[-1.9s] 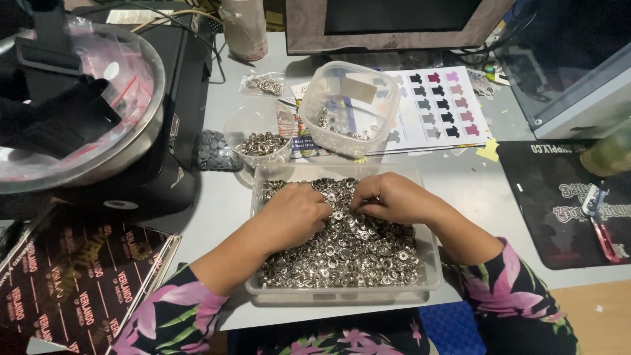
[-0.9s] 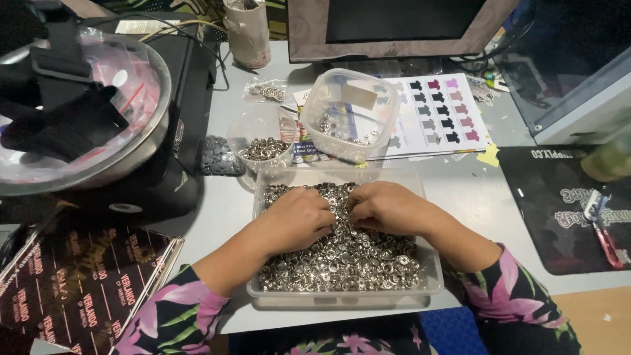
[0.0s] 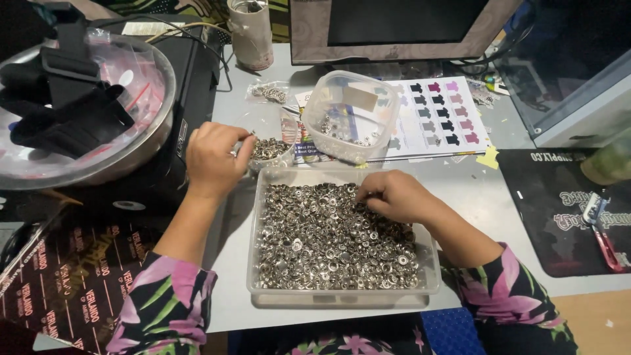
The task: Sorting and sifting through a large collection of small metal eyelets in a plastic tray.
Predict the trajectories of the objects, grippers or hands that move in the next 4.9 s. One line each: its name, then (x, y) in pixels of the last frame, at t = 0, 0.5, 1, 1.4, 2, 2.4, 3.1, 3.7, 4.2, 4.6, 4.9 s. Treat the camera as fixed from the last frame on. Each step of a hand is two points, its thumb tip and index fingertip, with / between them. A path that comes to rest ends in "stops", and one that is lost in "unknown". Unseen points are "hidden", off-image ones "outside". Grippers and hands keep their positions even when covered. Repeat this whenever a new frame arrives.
small metal eyelet: (252, 135) (245, 151) hidden hidden hidden hidden hidden hidden hidden hidden hidden
small metal eyelet: hidden hidden (355, 207) (347, 211) (250, 156) hidden hidden hidden hidden hidden hidden
left hand: (254, 138)/(247, 138) (260, 144)/(256, 143) (341, 209)/(331, 195) (342, 214)/(342, 215) (261, 144)/(261, 144) (265, 142)/(263, 138) (299, 209)/(300, 203) (305, 200)/(300, 199) (268, 147)/(268, 145) (270, 146)/(266, 138) (320, 183)/(324, 185)
right hand: (365, 202)/(357, 198) (367, 227)/(364, 222) (355, 206)/(354, 206) (355, 223)/(347, 221) (360, 201)/(360, 200) stops

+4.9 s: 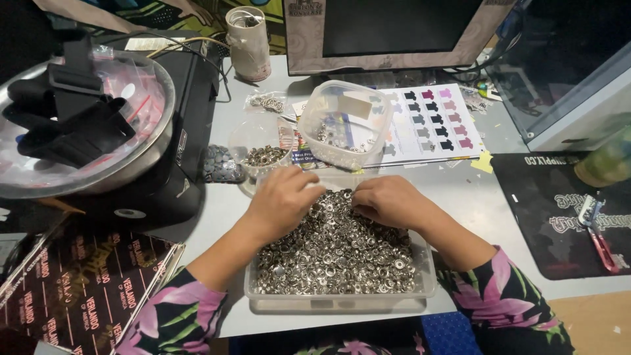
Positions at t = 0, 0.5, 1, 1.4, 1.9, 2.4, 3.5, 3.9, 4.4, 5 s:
small metal eyelet: hidden hidden (317, 185) (250, 144) hidden hidden hidden hidden hidden hidden
left hand: (317, 189)/(321, 190) (304, 221)/(306, 213) (313, 187)/(316, 189) (253, 148)/(251, 141) (302, 197)/(307, 198) (309, 242)/(318, 239) (322, 252)/(326, 251) (277, 166)/(280, 161) (326, 252)/(335, 252) (320, 263)/(325, 269)
right hand: (359, 209)/(356, 207) (358, 210)/(356, 208) (364, 207)/(354, 206) (372, 220)/(369, 227) (363, 235)/(357, 228) (366, 224)/(356, 220) (364, 243)/(358, 244) (362, 240)/(353, 238) (359, 243)/(351, 237) (354, 237)/(348, 231)

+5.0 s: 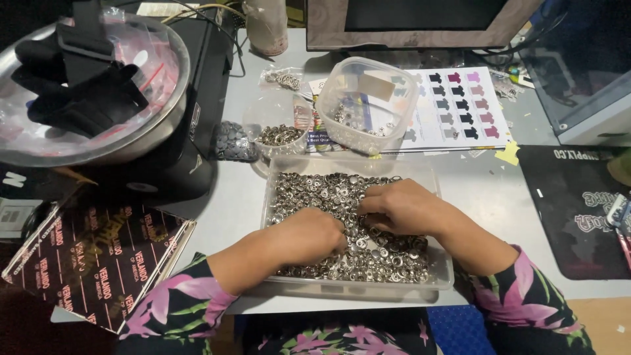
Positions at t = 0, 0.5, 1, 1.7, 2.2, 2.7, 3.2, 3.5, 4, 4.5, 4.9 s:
small metal eyelet: hidden hidden hidden hidden hidden hidden hidden hidden (344, 235) (269, 131) hidden
left hand: (332, 247)/(337, 254) (333, 256)/(339, 256) (338, 214)/(342, 215) (274, 136)/(273, 134) (334, 245)/(343, 240) (325, 249)/(338, 248) (328, 248)/(337, 246) (328, 247)/(333, 248) (337, 239)/(346, 239) (268, 135)/(271, 125) (275, 142)/(275, 125)
right hand: (368, 223)/(363, 216) (370, 232)/(362, 228) (374, 238)/(363, 232) (378, 219)/(364, 210) (371, 225)/(365, 222) (374, 226)/(368, 223) (373, 227)/(369, 222) (379, 222)/(373, 220) (383, 262)/(364, 255) (377, 212)/(367, 210) (372, 214)/(367, 210)

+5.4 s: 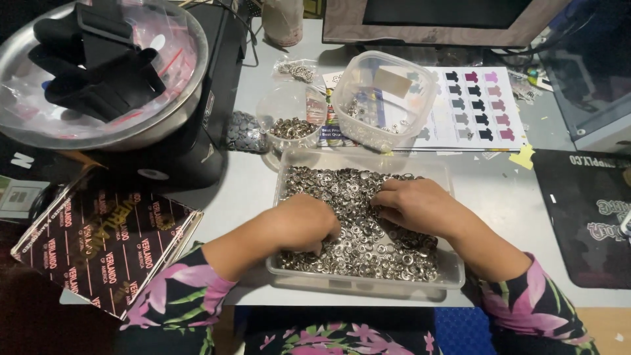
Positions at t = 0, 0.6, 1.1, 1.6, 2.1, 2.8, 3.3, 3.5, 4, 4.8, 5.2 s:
left hand: (319, 247)/(330, 241) (337, 197)/(351, 187) (349, 210)/(337, 203) (353, 186)/(334, 200) (270, 112)/(280, 101) (300, 131)/(299, 112) (293, 205)/(295, 210) (296, 204)/(300, 209) (333, 194)/(339, 195) (281, 130)/(288, 122) (280, 127)/(287, 122)
right hand: (383, 214)/(378, 207) (383, 214)/(378, 207) (384, 215)/(376, 206) (383, 214)/(376, 207) (385, 215)/(376, 208) (384, 215)/(377, 207) (385, 216)/(376, 207) (385, 216)/(378, 209) (383, 229)/(373, 227) (392, 214)/(375, 211) (392, 214)/(375, 210)

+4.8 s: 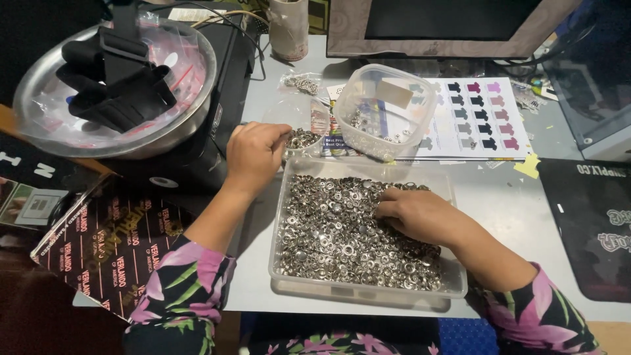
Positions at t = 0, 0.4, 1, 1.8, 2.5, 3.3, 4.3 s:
left hand: (284, 139)/(290, 131) (283, 137)/(290, 132) (325, 271)/(340, 250) (353, 226)/(357, 230) (339, 250)/(345, 248) (297, 135)/(297, 128) (295, 226)/(294, 232)
right hand: (393, 222)/(376, 218) (393, 221)/(376, 218) (404, 263)/(370, 241) (382, 232)/(379, 236) (388, 217)/(376, 220) (376, 251)/(363, 253) (380, 257)/(372, 256)

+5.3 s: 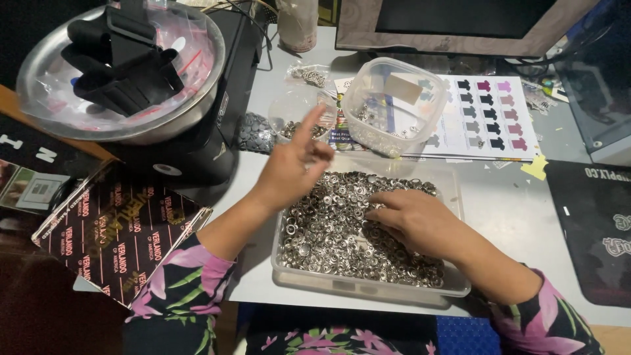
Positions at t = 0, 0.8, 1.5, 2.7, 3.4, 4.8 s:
small metal eyelet: hidden hidden hidden (291, 127) (276, 127) (283, 129)
left hand: (325, 162)/(323, 105) (306, 137)/(308, 121) (299, 223)/(298, 229) (294, 127)/(291, 128) (285, 128)/(283, 121) (294, 120)/(294, 121)
right hand: (385, 224)/(371, 216) (391, 233)/(369, 217) (392, 237)/(369, 220) (385, 222)/(376, 214) stops

